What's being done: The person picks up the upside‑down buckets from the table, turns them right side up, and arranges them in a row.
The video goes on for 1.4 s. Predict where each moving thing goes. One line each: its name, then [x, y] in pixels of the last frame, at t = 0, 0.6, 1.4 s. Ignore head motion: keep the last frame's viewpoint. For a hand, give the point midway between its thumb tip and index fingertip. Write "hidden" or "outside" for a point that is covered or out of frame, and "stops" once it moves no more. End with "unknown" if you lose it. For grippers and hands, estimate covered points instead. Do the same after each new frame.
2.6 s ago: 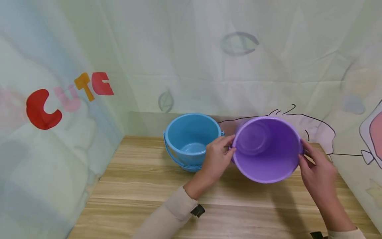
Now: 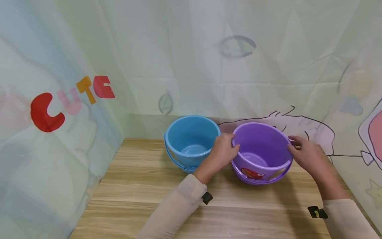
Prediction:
right hand: [278, 140] [283, 148] [277, 147]

